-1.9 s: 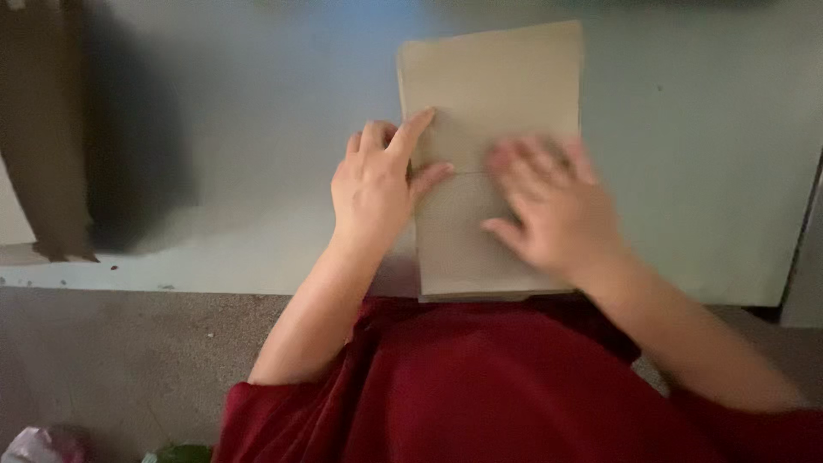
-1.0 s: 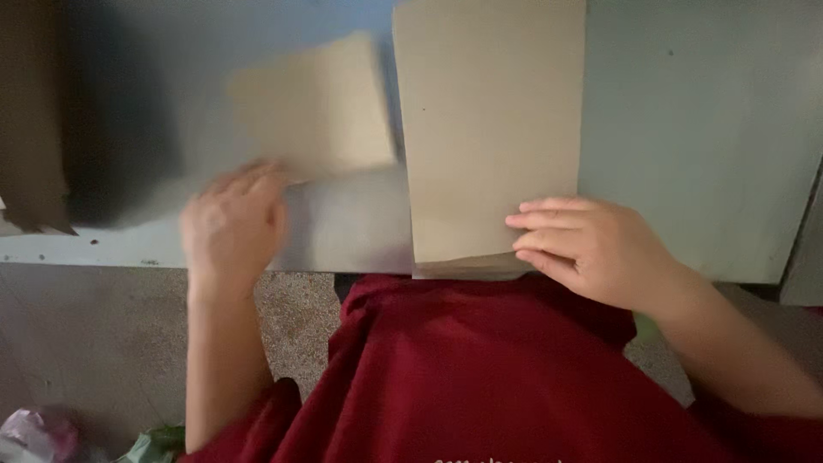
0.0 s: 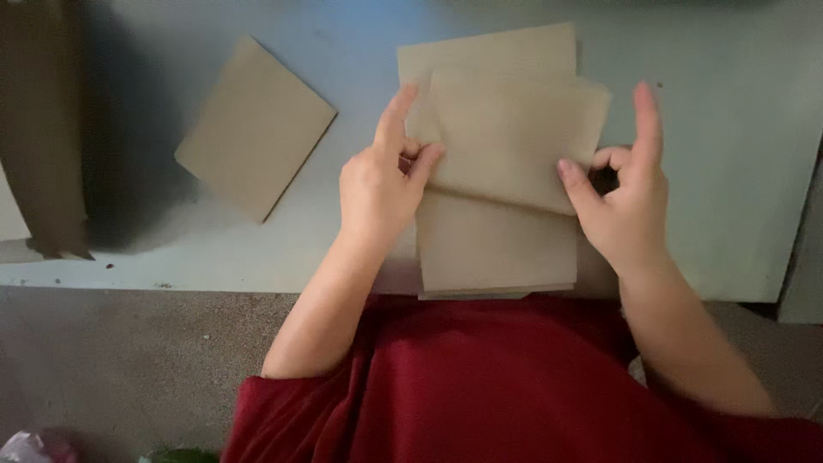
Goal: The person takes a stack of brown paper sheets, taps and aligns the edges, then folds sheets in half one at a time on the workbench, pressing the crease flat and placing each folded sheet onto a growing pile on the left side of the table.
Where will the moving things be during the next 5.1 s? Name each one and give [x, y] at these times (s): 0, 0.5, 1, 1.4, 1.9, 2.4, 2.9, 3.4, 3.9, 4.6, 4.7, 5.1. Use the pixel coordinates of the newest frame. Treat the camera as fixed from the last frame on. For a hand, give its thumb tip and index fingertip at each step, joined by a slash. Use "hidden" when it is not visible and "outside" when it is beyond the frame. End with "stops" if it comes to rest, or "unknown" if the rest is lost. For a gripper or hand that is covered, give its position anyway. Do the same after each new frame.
brown paper sheet: [509, 139] [514, 136] [515, 134] [521, 138] [313, 87] [276, 131] stops
brown paper sheet: [496, 247] [496, 247] [496, 247] [496, 247] [496, 247] [495, 157] [495, 146] [495, 102] [479, 98] [497, 95] [495, 93] [379, 91]
left hand: [439, 149]/[420, 106] [448, 134]/[446, 119] [463, 180]/[448, 113] [451, 203]/[465, 147] [262, 138]/[260, 113] [340, 214]/[347, 191] [463, 265]/[461, 252] [434, 160]/[397, 104] [429, 138]/[422, 107] [445, 176]/[448, 134] [455, 180]/[470, 149] [326, 136]/[332, 104]
right hand: [566, 160]/[643, 93] [566, 152]/[629, 97] [480, 250]/[490, 199] [530, 289]/[542, 248] [529, 292]/[521, 258] [528, 291]/[516, 266] [539, 279]/[525, 253] [563, 127]/[634, 20] [535, 94]/[585, 24] [552, 235]/[581, 168] [538, 272]/[542, 222] [532, 278]/[521, 244]

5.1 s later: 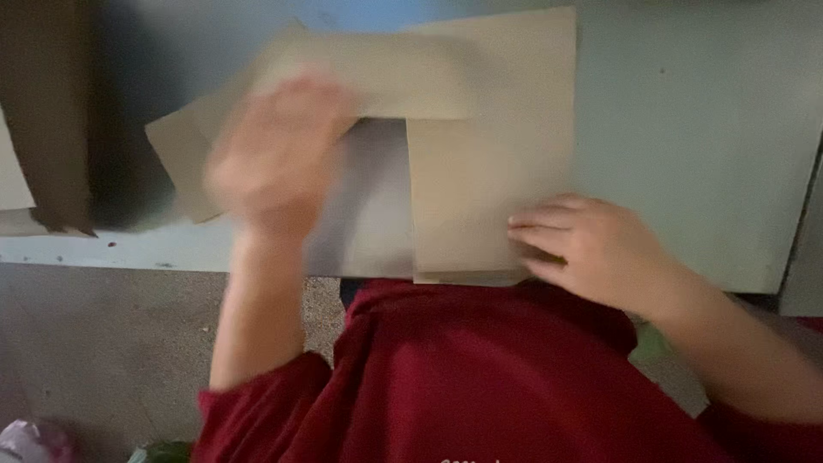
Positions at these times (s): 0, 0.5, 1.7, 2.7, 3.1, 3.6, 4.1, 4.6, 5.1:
brown paper sheet: [379, 77] [270, 115] stops
brown paper sheet: [495, 154] [491, 140] [488, 140] [487, 139] [488, 133] [492, 131] [491, 137] [489, 130] [489, 127]
left hand: [327, 120]/[333, 89] [425, 265]/[428, 246] [447, 261]/[442, 248] [435, 272]/[440, 265] [448, 255]/[435, 237] [439, 276]/[434, 241] [426, 261]/[427, 258] [439, 238]/[418, 231] [417, 209]/[442, 187]
right hand: [526, 267]/[516, 234] [529, 272]/[518, 240] [531, 267]/[522, 249] [532, 279]/[517, 246] [523, 271]/[513, 238] [523, 270]/[514, 233] [526, 269]/[515, 239] [520, 262]/[512, 237] [533, 248]/[520, 217]

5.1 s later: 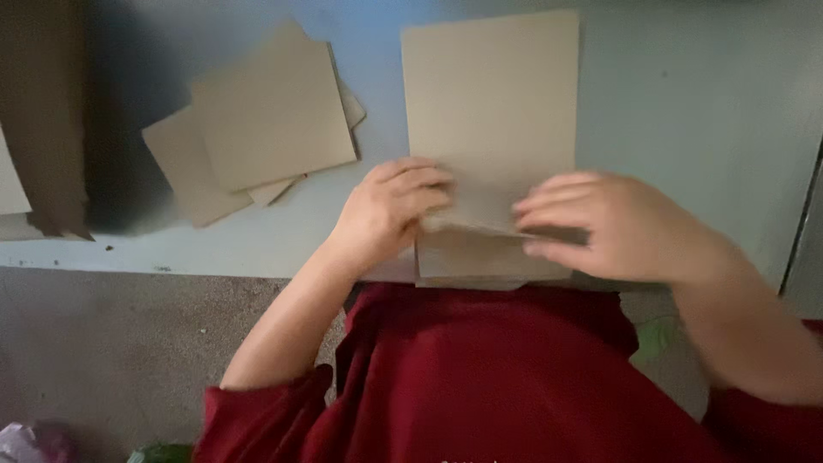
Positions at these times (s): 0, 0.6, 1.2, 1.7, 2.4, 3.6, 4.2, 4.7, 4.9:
brown paper sheet: [491, 129] [490, 88] [488, 90] [478, 89] [272, 143] [272, 143] [272, 143] [272, 143] hidden
brown paper sheet: hidden [478, 222] [478, 222] [478, 222] [482, 151] [473, 79] [477, 94] [284, 107] [273, 138]
brown paper sheet: hidden hidden hidden hidden hidden [481, 218] [481, 218] [481, 218] [488, 144]
left hand: [419, 212]/[444, 189] [445, 107]/[422, 51] [430, 160]/[417, 97] [443, 164]/[459, 144] [385, 264]/[378, 222] [454, 138]/[416, 75] [456, 170]/[455, 129] [262, 140]/[264, 121] [274, 200]/[265, 180]
right hand: [535, 250]/[522, 219] [559, 105]/[599, 24] [528, 208]/[552, 142] [502, 274]/[498, 235] [512, 271]/[502, 242] [529, 111]/[546, 93] [524, 253]/[536, 202] [522, 272]/[515, 243] [520, 265]/[509, 248]

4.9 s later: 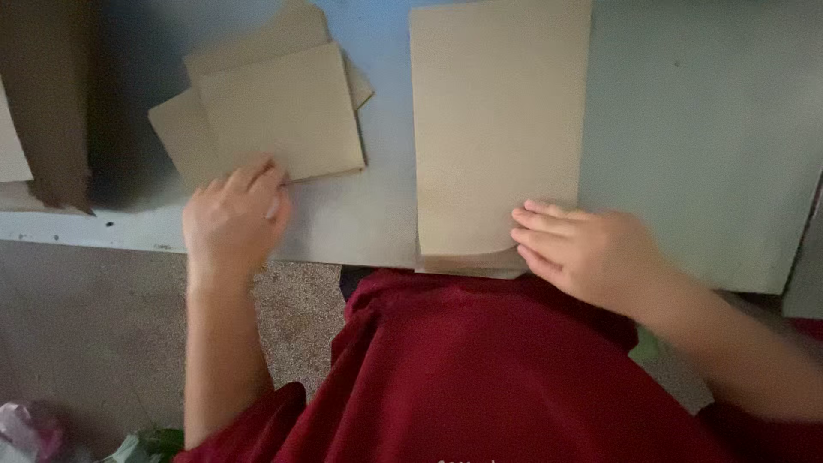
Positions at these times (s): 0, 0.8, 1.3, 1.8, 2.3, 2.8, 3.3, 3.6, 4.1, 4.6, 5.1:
brown paper sheet: [282, 116] [309, 179] stops
brown paper sheet: [499, 129] [513, 83] [505, 70] [498, 74] [386, 63] [271, 116] stops
brown paper sheet: hidden [495, 208] [495, 208] [495, 208] [495, 208] [497, 133] [498, 133] [499, 132] [497, 132] [498, 139] [498, 138]
left hand: [279, 183]/[270, 163] [445, 95]/[415, 71] [462, 117]/[437, 69] [437, 157]/[430, 92] [330, 125]/[342, 103] [397, 246]/[396, 230] [450, 260]/[445, 248] [460, 254]/[452, 248] [461, 248]/[444, 214] [447, 268]/[451, 220] [451, 268]/[452, 221]
right hand: [526, 254]/[516, 237] [569, 119]/[607, 64] [562, 98]/[595, 32] [549, 196]/[578, 128] [519, 261]/[511, 233] [523, 268]/[510, 245] [526, 268]/[516, 251] [519, 271]/[511, 242] [521, 261]/[565, 232] [529, 272]/[554, 229] [539, 271]/[545, 231]

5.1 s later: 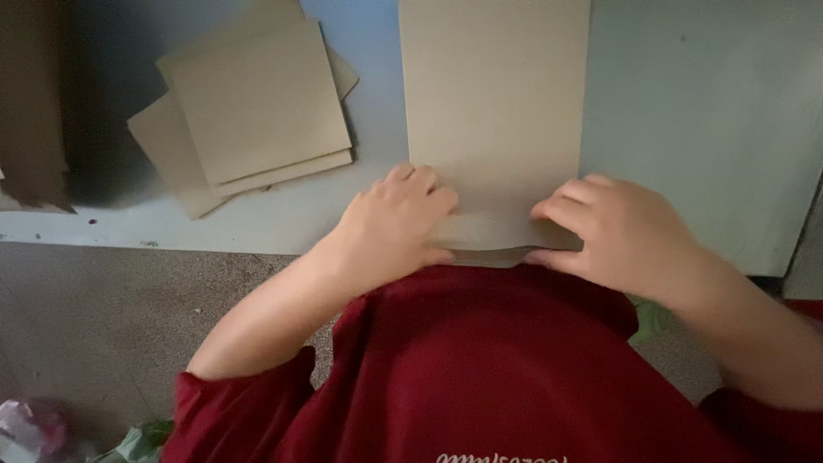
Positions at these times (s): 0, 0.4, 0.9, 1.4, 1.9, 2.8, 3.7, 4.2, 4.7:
brown paper sheet: [494, 121] [496, 112] [495, 122] [495, 118] [495, 106] [495, 52] [500, 51] [299, 87] [248, 112]
brown paper sheet: hidden hidden hidden hidden hidden [496, 192] [496, 192] [496, 192] [493, 121]
left hand: [447, 256]/[448, 209] [448, 232]/[442, 220] [445, 262]/[444, 230] [442, 243]/[437, 228] [427, 215]/[436, 192] [442, 88]/[430, 40] [452, 137]/[455, 100] [276, 149]/[284, 140] [458, 273]/[456, 245]
right hand: [537, 257]/[543, 216] [542, 238]/[539, 218] [532, 262]/[532, 225] [535, 246]/[531, 221] [554, 210]/[551, 208] [564, 96]/[594, 22] [566, 186]/[591, 138] [524, 262]/[518, 226] [526, 262]/[513, 226]

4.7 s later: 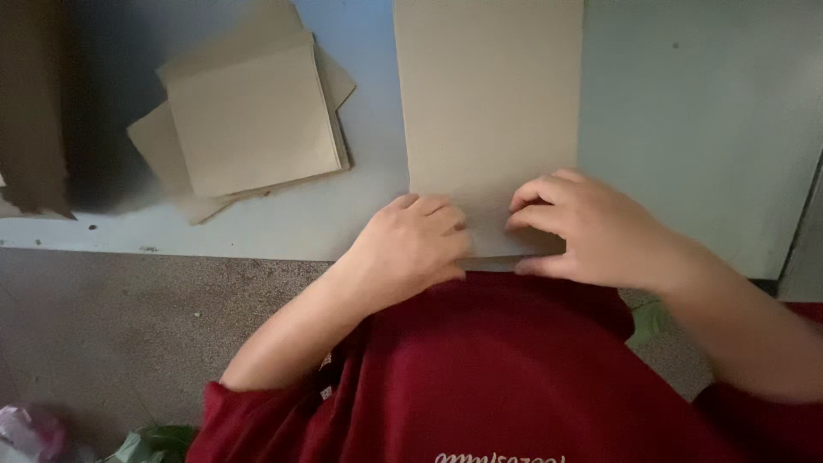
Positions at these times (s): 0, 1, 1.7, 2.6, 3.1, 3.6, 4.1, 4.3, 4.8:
brown paper sheet: [490, 126] [491, 105] [488, 64] [487, 57] [484, 60] [259, 109] stops
brown paper sheet: hidden hidden [481, 198] [481, 198] [481, 198] [488, 125] [488, 122] [487, 112] [487, 114]
left hand: [456, 277]/[455, 249] [426, 210]/[428, 190] [423, 100]/[428, 62] [436, 151]/[453, 117] [422, 137]/[442, 100] [255, 176]/[258, 158] [413, 239]/[436, 216] [414, 234]/[434, 216] [438, 240]/[431, 223]
right hand: [524, 265]/[511, 230] [531, 216]/[525, 203] [551, 91]/outside [537, 233]/[555, 168] [525, 252]/[515, 219] [521, 243]/[512, 222] [526, 250]/[531, 244] [532, 238]/[536, 234] [532, 242]/[527, 238]

